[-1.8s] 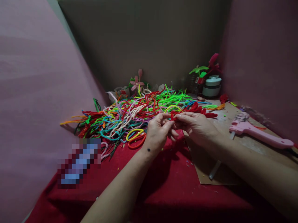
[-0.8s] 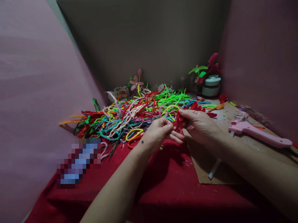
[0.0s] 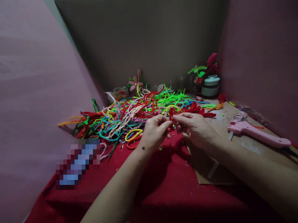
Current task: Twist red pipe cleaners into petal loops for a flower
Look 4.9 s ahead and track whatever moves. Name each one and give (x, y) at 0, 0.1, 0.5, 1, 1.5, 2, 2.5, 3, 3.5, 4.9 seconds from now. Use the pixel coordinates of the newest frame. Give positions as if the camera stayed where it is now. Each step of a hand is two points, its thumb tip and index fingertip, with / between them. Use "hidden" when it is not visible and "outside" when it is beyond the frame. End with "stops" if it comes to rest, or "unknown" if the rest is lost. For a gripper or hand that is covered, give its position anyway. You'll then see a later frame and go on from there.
red pipe cleaner petal: (172, 115) (172, 115) (170, 117) (167, 118) (167, 119) (168, 119) (169, 123) (169, 125) (169, 125) (169, 122)
left hand: (175, 123)/(173, 127) (175, 123)/(173, 126) (175, 124)/(169, 128) (173, 122)/(168, 124) (173, 121)/(169, 122) (173, 121)/(171, 116) (168, 123)/(168, 125) (169, 122)/(169, 127) (170, 122)/(168, 127) (167, 127)/(170, 126)
right hand: (174, 116)/(175, 119) (173, 118)/(175, 122) (171, 121)/(173, 123) (170, 124)/(171, 128) (169, 125)/(169, 129) (172, 126)/(172, 132) (169, 127)/(169, 133) (169, 130)/(169, 133) (168, 130)/(170, 132) (169, 130)/(171, 131)

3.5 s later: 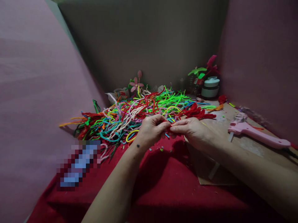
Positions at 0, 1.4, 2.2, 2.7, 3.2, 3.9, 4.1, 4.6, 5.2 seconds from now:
red pipe cleaner petal: (170, 126) (170, 123) (171, 119) (172, 122) (170, 126) (167, 128) (168, 128) (167, 129) (165, 128)
left hand: (171, 123)/(169, 128) (169, 128)/(171, 127) (173, 120)/(170, 121) (172, 121)/(170, 122) (171, 125)/(171, 126) (169, 121)/(166, 124) (170, 121)/(169, 122) (168, 126)/(167, 128) (166, 136)/(166, 142)
right hand: (170, 131)/(171, 133) (171, 131)/(172, 132) (171, 125)/(171, 132) (168, 128)/(172, 136) (169, 134)/(173, 141) (166, 133)/(170, 142) (167, 131)/(171, 140) (167, 133)/(170, 138) (164, 133)/(168, 139)

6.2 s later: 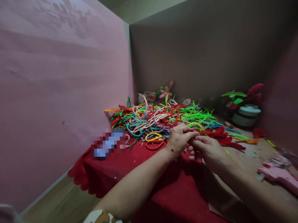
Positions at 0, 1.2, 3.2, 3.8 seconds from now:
red pipe cleaner petal: (194, 139) (202, 135) (202, 141) (199, 139)
left hand: (199, 134)/(197, 136) (202, 143)/(197, 146) (205, 150)/(204, 154) (202, 147)/(200, 151)
right hand: (188, 140)/(189, 144) (199, 137)/(202, 139) unknown

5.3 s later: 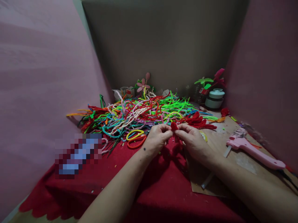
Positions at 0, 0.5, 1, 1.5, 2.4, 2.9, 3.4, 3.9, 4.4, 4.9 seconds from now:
red pipe cleaner petal: (174, 127) (174, 130) (172, 132) (171, 132) (177, 128) (174, 130) (177, 127) (181, 127) (183, 126) (181, 128)
left hand: (176, 132)/(172, 134) (173, 126)/(173, 124) (171, 128)/(171, 130) (170, 127)/(169, 130) (178, 132)/(175, 136) (176, 136)/(174, 141) (175, 133)/(173, 138) (176, 134)/(175, 137) (176, 132)/(173, 134) (178, 132)/(175, 128)
right hand: (174, 131)/(175, 132) (172, 131)/(175, 136) (170, 137)/(175, 144) (170, 136)/(176, 143) (175, 130)/(178, 133) (174, 128)/(175, 135) (180, 122)/(178, 133) (176, 128)/(178, 132) (179, 126)/(182, 129) (177, 130)/(178, 131)

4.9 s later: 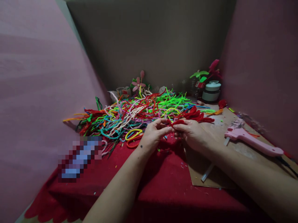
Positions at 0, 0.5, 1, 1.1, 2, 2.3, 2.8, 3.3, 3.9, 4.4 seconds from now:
red pipe cleaner petal: (177, 123) (176, 124) (177, 124) (177, 123) (177, 122) (175, 123) (176, 124) (176, 125) (173, 122) (181, 116)
left hand: (174, 128)/(172, 124) (173, 128)/(169, 128) (172, 129)/(174, 131) (171, 127)/(172, 128) (169, 130)/(171, 127) (165, 126)/(170, 129) (172, 132)/(172, 137) (173, 133)/(173, 140) (169, 127)/(169, 132) (176, 120)/(173, 126)
right hand: (173, 127)/(174, 127) (171, 129)/(174, 133) (172, 127)/(176, 130) (172, 127)/(175, 130) (174, 125)/(182, 130) (172, 125)/(173, 130) (173, 126)/(177, 130) (171, 128)/(173, 130) (177, 118)/(176, 121) (162, 158)/(170, 161)

